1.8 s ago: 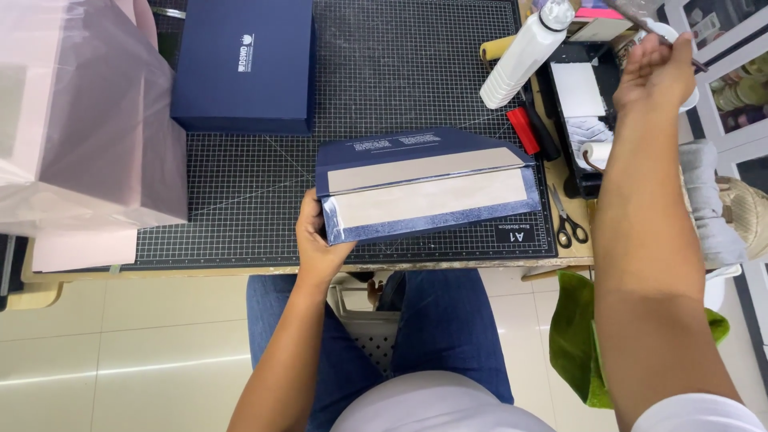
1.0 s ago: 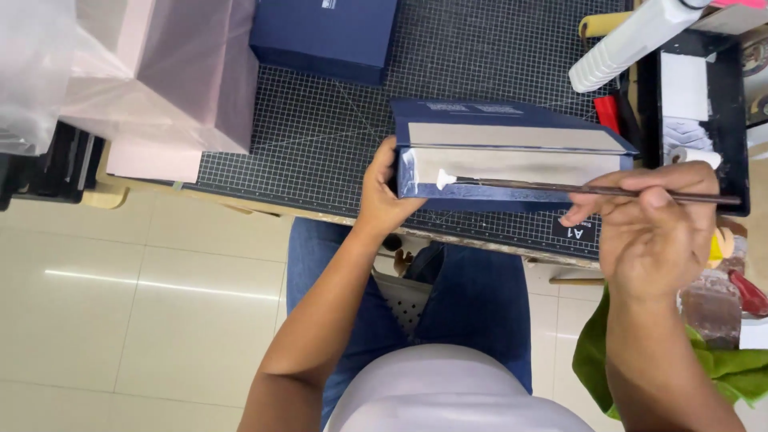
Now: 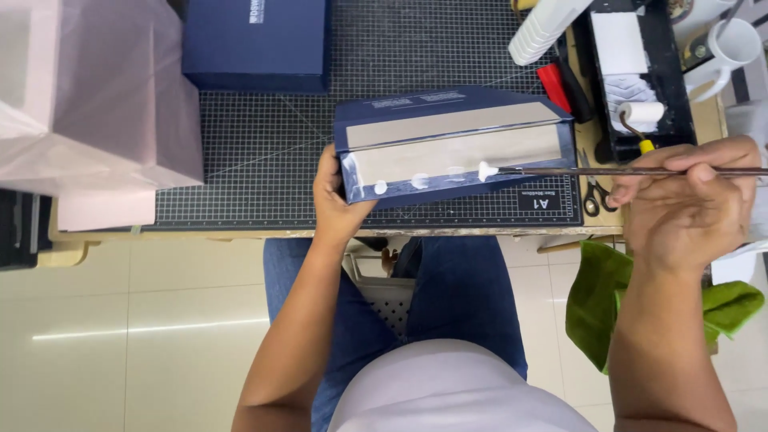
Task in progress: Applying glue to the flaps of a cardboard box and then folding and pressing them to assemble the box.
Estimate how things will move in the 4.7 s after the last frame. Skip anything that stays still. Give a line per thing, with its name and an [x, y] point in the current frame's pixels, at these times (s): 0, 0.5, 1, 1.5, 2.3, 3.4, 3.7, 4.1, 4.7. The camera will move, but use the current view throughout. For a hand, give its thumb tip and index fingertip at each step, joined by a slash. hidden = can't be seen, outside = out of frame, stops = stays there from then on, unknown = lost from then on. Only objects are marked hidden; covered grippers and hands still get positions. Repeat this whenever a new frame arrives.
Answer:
long brown glue brush: [634, 172] [708, 175] [724, 186] [708, 203] [720, 188] [704, 207] [710, 219] [712, 220] [722, 224]
right hand: [687, 169]/[675, 167] outside/[744, 178] outside/[755, 193] [740, 209]/[721, 204] outside/[766, 202] [757, 225]/[728, 214] outside/[733, 218] outside/[746, 223] outside/[764, 233]

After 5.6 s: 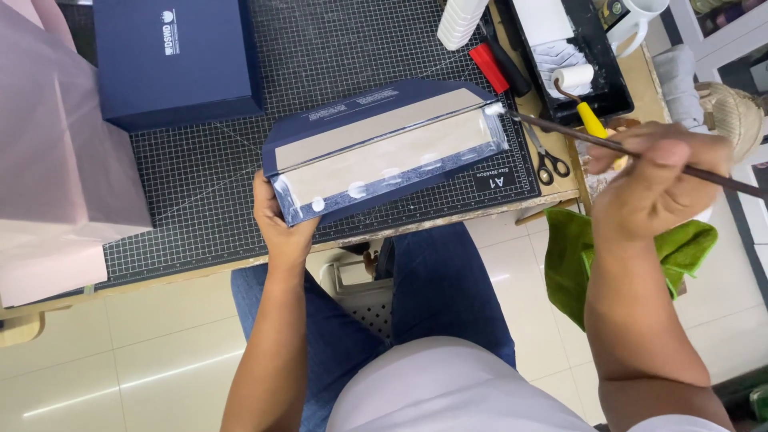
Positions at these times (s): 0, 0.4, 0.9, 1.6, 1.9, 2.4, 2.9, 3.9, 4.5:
long brown glue brush: [630, 151] [643, 168] [581, 166] [374, 253] [367, 262] [349, 239] [338, 238] [366, 263] [449, 189]
right hand: [673, 151]/[655, 146] [708, 170]/[683, 168] [685, 167]/[627, 191] [375, 256]/[374, 240] [357, 263]/[366, 243] [351, 248]/[350, 233] [334, 246]/[347, 234] [366, 264]/[376, 246] [503, 175]/[483, 177]

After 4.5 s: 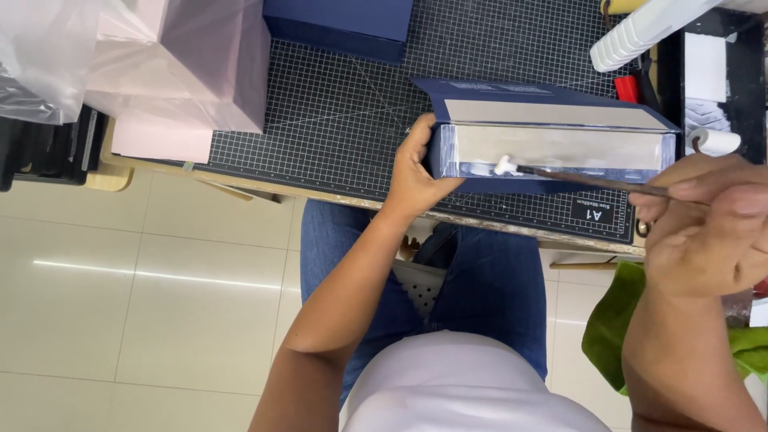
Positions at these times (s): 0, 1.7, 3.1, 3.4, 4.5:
long brown glue brush: [642, 190] [680, 169] outside outside outside
right hand: [737, 192]/[685, 190] [736, 154]/[695, 162] outside outside outside

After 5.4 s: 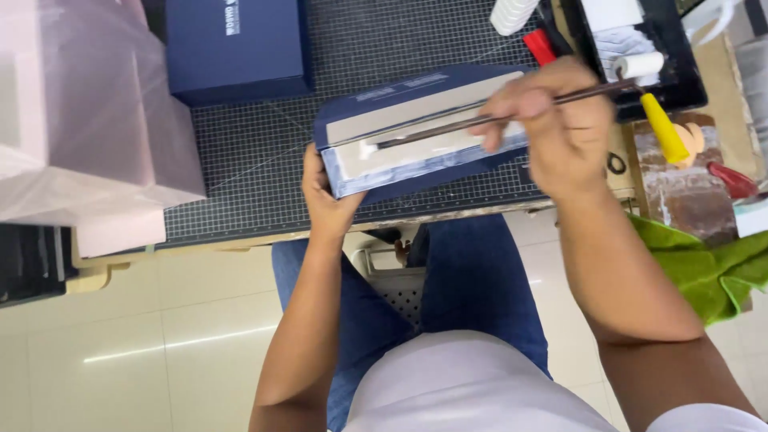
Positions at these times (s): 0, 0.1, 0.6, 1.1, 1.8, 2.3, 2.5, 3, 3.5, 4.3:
long brown glue brush: [502, 116] [474, 121] [472, 115] [546, 93] [624, 78] [676, 69] [644, 65] [716, 68] [642, 158] [634, 81]
right hand: [539, 99]/[512, 111] [499, 99]/[477, 113] [488, 97]/[469, 110] [581, 64]/[557, 82] [682, 19]/[659, 55] [751, 6]/[723, 51] [696, 7]/[687, 49] outside/[764, 44] [681, 180]/[662, 172] [707, 24]/[682, 63]

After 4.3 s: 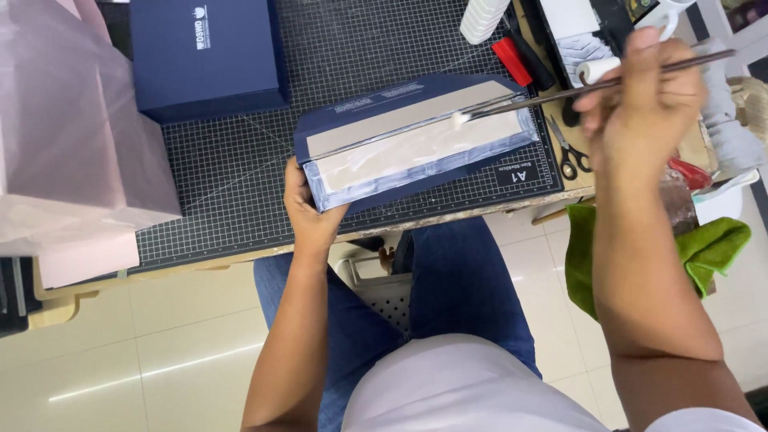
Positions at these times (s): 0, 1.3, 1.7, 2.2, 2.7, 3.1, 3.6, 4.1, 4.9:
long brown glue brush: [596, 86] [498, 121] [509, 132] [417, 138] [481, 135] [543, 119] [661, 92] [673, 183] [738, 164]
right hand: [658, 33]/[639, 68] [557, 58]/[550, 93] [584, 63]/[558, 102] [458, 80]/[457, 111] [526, 75]/[517, 110] [593, 62]/[578, 94] [730, 45]/[699, 74] [690, 205]/[657, 192] outside/[741, 182]

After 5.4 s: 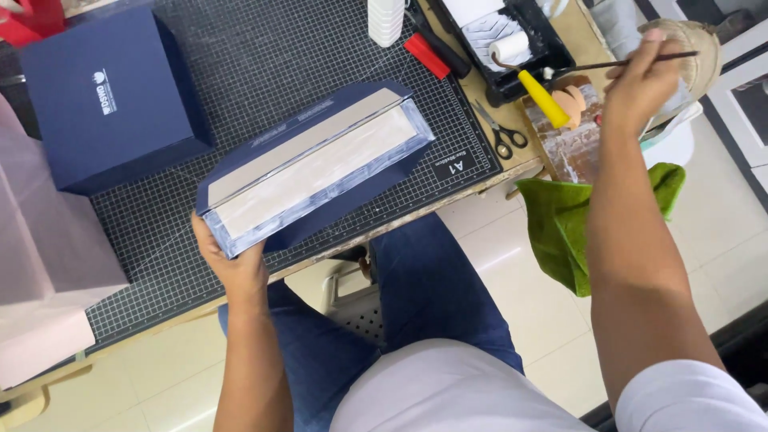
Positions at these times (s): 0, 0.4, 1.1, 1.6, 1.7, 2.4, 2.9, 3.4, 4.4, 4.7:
long brown glue brush: [620, 64] [575, 46] stops
green cloth: [576, 228] [576, 228] [627, 215] [645, 206] [629, 193] [457, 177] [463, 188] [440, 203] [463, 202] [452, 214]
left hand: [264, 219]/[214, 192] [268, 221]/[216, 196] [274, 207]/[224, 187] [271, 217]/[221, 196] [270, 218]/[220, 195] [263, 218]/[219, 198] [265, 209]/[214, 204] [272, 209]/[223, 205] [272, 212]/[225, 205] [275, 214]/[229, 208]
right hand: [661, 33]/[641, 46] [661, 67]/[638, 91] [664, 179]/[696, 206] [694, 143]/[701, 162] [640, 124]/[641, 134] [445, 110]/[429, 103] [472, 149]/[444, 157] [456, 157]/[450, 161] [483, 159]/[490, 162] [495, 122]/[513, 146]

